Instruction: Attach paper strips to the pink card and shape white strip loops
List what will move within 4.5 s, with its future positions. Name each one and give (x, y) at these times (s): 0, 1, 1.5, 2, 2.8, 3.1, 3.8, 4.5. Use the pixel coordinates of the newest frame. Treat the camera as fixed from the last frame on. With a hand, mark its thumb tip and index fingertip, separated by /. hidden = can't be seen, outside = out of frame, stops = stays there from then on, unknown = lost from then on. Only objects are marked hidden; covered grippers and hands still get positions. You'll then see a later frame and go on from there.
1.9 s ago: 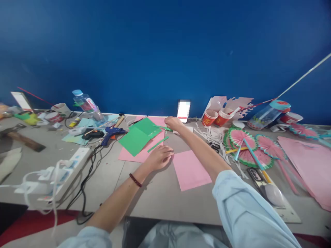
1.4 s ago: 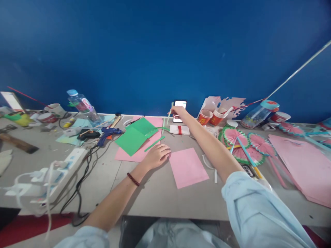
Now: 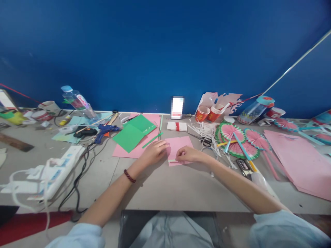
left hand: (164, 150)/(171, 146) (165, 176)/(172, 168) (164, 176)/(172, 168) (164, 176)/(172, 169) (164, 176)/(173, 167) stops

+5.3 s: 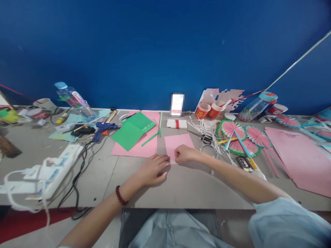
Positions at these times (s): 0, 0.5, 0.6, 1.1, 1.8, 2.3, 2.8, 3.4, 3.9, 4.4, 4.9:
left hand: (164, 173)/(172, 165) (168, 174)/(174, 164) (168, 174)/(175, 164) (169, 173)/(175, 165) (168, 172)/(175, 164) (169, 172)/(175, 164) (169, 172)/(175, 164) (168, 172)/(175, 164) (169, 163)/(175, 155) (178, 168)/(183, 161) (177, 167)/(182, 163)
right hand: (178, 161)/(178, 161) (179, 161)/(178, 161) (178, 161)/(179, 161) (180, 160)/(183, 160) (180, 160)/(187, 160) (182, 159)/(188, 160) (183, 159)/(191, 159) (186, 158)/(193, 159) (187, 158)/(194, 160) stops

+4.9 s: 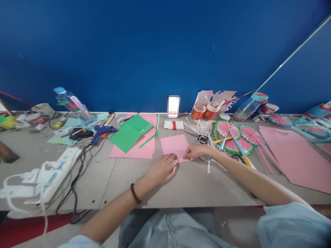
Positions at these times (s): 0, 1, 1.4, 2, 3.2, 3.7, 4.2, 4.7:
left hand: (175, 167)/(179, 163) (174, 167)/(179, 163) (173, 167)/(179, 162) (173, 167)/(180, 163) (169, 160)/(173, 162) (148, 144)/(151, 141) (146, 144)/(151, 141) (145, 144)/(150, 139)
right hand: (184, 158)/(192, 161) (185, 159)/(192, 161) (188, 158)/(195, 161) (196, 154)/(201, 157) (190, 166)/(181, 160) (190, 166)/(181, 160) (194, 163)/(186, 153) (201, 153)/(196, 150)

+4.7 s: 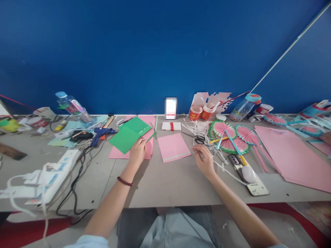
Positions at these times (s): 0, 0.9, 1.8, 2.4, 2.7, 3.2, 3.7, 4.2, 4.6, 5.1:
green paper strip: (151, 138) (170, 163) (178, 157) (178, 157) (178, 157) (178, 157) (178, 158) (148, 136) (148, 135) (145, 140)
thin roll of double-sided tape: (209, 152) (209, 152) (209, 152) hidden hidden hidden hidden hidden (206, 151) (217, 154)
left hand: (144, 144)/(149, 140) (168, 162)/(171, 165) (168, 158)/(169, 158) (168, 160)/(169, 159) (167, 160)/(169, 159) (167, 160)/(169, 159) (169, 160)/(169, 159) (145, 142)/(148, 141) (143, 145)/(147, 145) (158, 151)/(162, 150)
right hand: (198, 153)/(193, 150) (184, 155)/(181, 151) (188, 153)/(189, 153) (189, 153)/(189, 155) (188, 153)/(189, 155) (188, 154)/(189, 155) (188, 153)/(189, 155) (189, 152)/(190, 155) (208, 151)/(206, 149) (212, 151)/(212, 151)

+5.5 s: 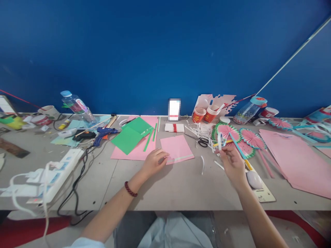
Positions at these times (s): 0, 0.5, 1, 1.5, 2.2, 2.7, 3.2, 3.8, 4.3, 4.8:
thin roll of double-sided tape: (222, 142) (181, 155) (186, 158) (181, 164) (210, 163) stops
short white tape piece: hidden hidden hidden hidden (198, 200) (174, 173) (176, 175) (171, 162) stops
left hand: (168, 158)/(170, 158) (172, 161)/(172, 154) (170, 159)/(169, 162) (168, 162)/(168, 165) (196, 232)/(201, 230) (164, 173)/(165, 172) (169, 175)/(172, 176) (162, 173)/(169, 166) (163, 174)/(170, 167) (161, 173)/(169, 164)
right hand: (220, 152)/(220, 150) (183, 168)/(179, 168) (182, 166)/(179, 162) (185, 167)/(182, 163) (204, 163)/(204, 158) (202, 164)/(201, 163) (183, 176)/(184, 180) (177, 159)/(177, 161) stops

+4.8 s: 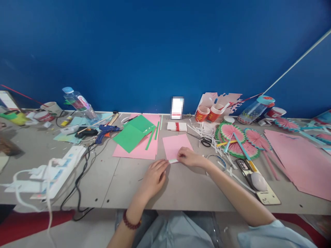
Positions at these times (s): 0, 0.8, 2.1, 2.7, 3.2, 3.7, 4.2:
left hand: (163, 172)/(172, 164) (164, 173)/(173, 164) (166, 174)/(173, 163) (166, 174)/(173, 164) (166, 174)/(172, 163) (166, 168)/(168, 158) (176, 157)/(176, 159)
right hand: (179, 158)/(178, 161) (179, 158)/(178, 161) (179, 159)/(183, 157) (185, 157)/(184, 156) (180, 162)/(177, 157) (175, 164)/(174, 160) (180, 155)/(176, 156)

